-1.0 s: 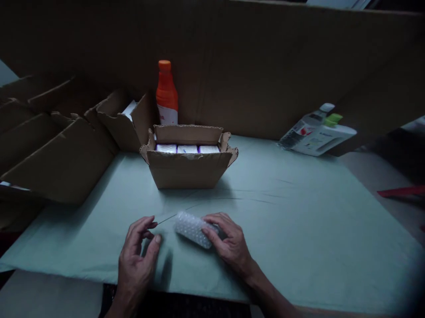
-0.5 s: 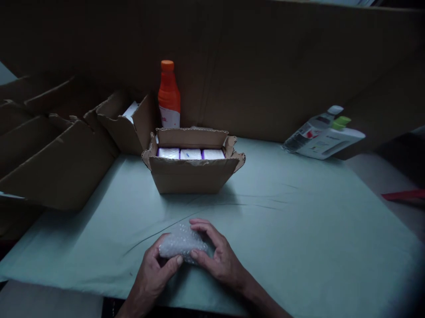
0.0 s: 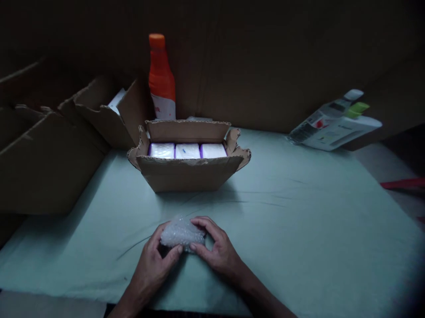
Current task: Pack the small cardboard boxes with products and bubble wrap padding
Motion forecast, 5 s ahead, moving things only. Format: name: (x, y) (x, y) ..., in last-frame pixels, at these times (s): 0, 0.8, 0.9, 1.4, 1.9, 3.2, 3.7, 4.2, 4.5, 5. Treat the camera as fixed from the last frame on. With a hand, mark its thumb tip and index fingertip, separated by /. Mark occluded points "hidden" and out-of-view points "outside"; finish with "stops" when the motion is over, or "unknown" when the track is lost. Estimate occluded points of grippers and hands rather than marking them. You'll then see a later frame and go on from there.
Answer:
bubble wrap sheet: (182, 235) (188, 242) (188, 242) (185, 237) (190, 249) (193, 249) (214, 222) (212, 227) (207, 194) (208, 193)
cardboard box with purple-edged white packs: (189, 163) (189, 163) (189, 163) (189, 163) (189, 163) (190, 168) (189, 172) (187, 173) (186, 174) (178, 162)
left hand: (180, 244)/(176, 225) (189, 253)/(187, 226) (188, 251)/(188, 230) (178, 242)/(173, 219) (169, 202)/(169, 180) (148, 193)/(157, 188) (148, 204)/(155, 198) (147, 209)/(156, 202) (146, 212)/(155, 206) (142, 227)/(149, 219)
right hand: (193, 246)/(190, 225) (202, 247)/(190, 222) (201, 249)/(191, 221) (197, 242)/(191, 236) (204, 246)/(197, 244) (207, 248)/(199, 243) (228, 220)/(220, 210) (228, 221)/(216, 206) (218, 190)/(210, 176) (224, 195)/(219, 178)

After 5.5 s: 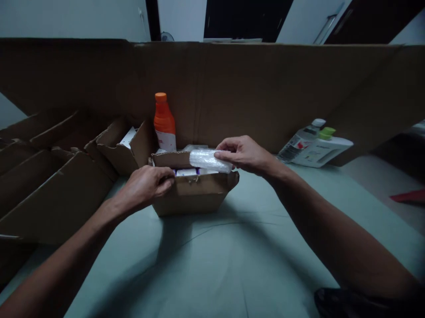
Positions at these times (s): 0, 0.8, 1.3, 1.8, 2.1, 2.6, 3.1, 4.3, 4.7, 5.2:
bubble wrap sheet: (210, 161) (185, 181) (185, 183) (193, 183) (185, 183) (186, 184) (79, 192) stops
cardboard box with purple-edged white packs: (193, 185) (192, 186) (192, 186) (192, 186) (192, 186) (192, 186) (188, 187) (91, 197) stops
left hand: (171, 181)/(174, 183) (183, 180)/(185, 168) (162, 183)/(171, 180) (183, 190)/(178, 192) (168, 185)/(160, 185) (166, 183)/(163, 184) (157, 201)/(147, 183) (94, 238)/(60, 228) (128, 261)/(120, 243) (131, 264)/(129, 249)
right hand: (214, 153)/(216, 157) (191, 177)/(186, 179) (209, 180)/(202, 185) (206, 183)/(211, 183) (212, 176)/(209, 175) (214, 179)/(211, 185) (221, 201)/(221, 178) (134, 199)/(134, 180) (142, 243)/(140, 229) (143, 267)/(146, 252)

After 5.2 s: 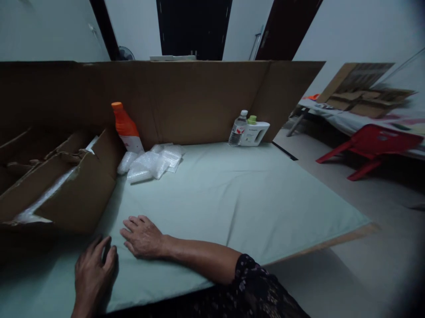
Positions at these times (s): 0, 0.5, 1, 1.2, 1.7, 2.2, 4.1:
bubble wrap sheet: (48, 193) (48, 193) (48, 193) (48, 193) (48, 193) (48, 193) (253, 158)
cardboard box with purple-edged white packs: (63, 196) (63, 196) (63, 196) (63, 196) (63, 196) (63, 196) (252, 167)
left hand: (112, 246)/(110, 239) (110, 247)/(110, 240) (107, 250)/(108, 242) (106, 249)/(107, 242) (109, 244)/(102, 240) (88, 234)/(62, 231) (224, 180)/(219, 170)
right hand: (123, 245)/(125, 233) (129, 250)/(130, 241) (130, 251)/(130, 242) (130, 251)/(130, 242) (126, 263)/(126, 241) (130, 204)/(121, 195) (271, 189)/(280, 175)

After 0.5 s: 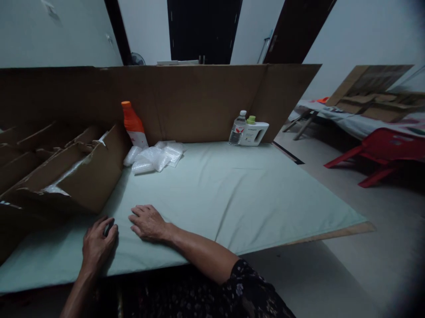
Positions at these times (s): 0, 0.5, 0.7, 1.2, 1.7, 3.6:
bubble wrap sheet: (66, 177) (66, 177) (66, 177) (66, 177) (66, 177) (247, 153)
cardboard box with purple-edged white packs: (76, 179) (76, 179) (76, 179) (76, 179) (76, 179) (245, 160)
left hand: (115, 224)/(115, 220) (112, 225)/(113, 221) (111, 225)/(112, 221) (114, 222)/(108, 219) (97, 210)/(76, 206) (219, 173)/(216, 165)
right hand: (131, 228)/(132, 221) (131, 229)/(132, 222) (131, 229)/(132, 221) (127, 237)/(129, 220) (133, 190)/(126, 181) (262, 181)/(273, 170)

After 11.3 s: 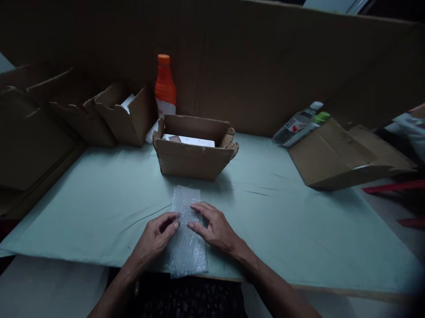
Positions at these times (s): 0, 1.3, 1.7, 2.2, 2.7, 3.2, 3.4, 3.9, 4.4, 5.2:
bubble wrap sheet: (187, 232) (191, 219) (185, 218) (185, 218) (190, 230) (194, 229) (193, 229) (191, 225) (190, 235) (187, 214)
left hand: (178, 221)/(182, 216) (169, 213)/(168, 198) (173, 261)/(179, 228) (161, 252)/(177, 235) (158, 236)/(159, 229) (167, 218)/(166, 218) (166, 215)/(166, 215) (164, 213)/(160, 201) (161, 212)/(158, 216) (162, 246)/(182, 233)
right hand: (188, 224)/(186, 207) (224, 221)/(213, 207) (219, 237)/(208, 233) (216, 243)/(207, 240) (216, 248)/(210, 243) (219, 231)/(220, 235) (220, 233)/(220, 236) (217, 223)/(215, 217) (215, 239)/(210, 221) (199, 240)/(191, 234)

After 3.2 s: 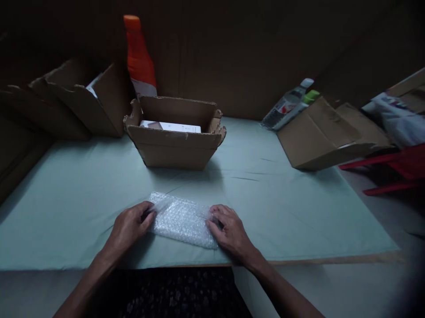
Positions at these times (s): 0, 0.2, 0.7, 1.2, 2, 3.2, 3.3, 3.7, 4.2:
bubble wrap sheet: (183, 221) (182, 220) (180, 217) (179, 227) (174, 207) (172, 200) (173, 200) (172, 198) (173, 203)
left hand: (153, 212)/(154, 212) (153, 209)/(154, 209) (151, 206)/(146, 194) (148, 206)/(145, 210) (150, 241)/(170, 226) (160, 214)/(164, 205) (159, 214)/(163, 204) (159, 219)/(162, 205) (162, 219)/(167, 212)
right hand: (209, 219)/(210, 223) (210, 221)/(210, 224) (207, 212)/(204, 205) (205, 228)/(199, 210) (188, 231)/(180, 225) (189, 213)/(184, 204) (194, 218)/(188, 209) (184, 222)/(171, 217) (184, 214)/(177, 209)

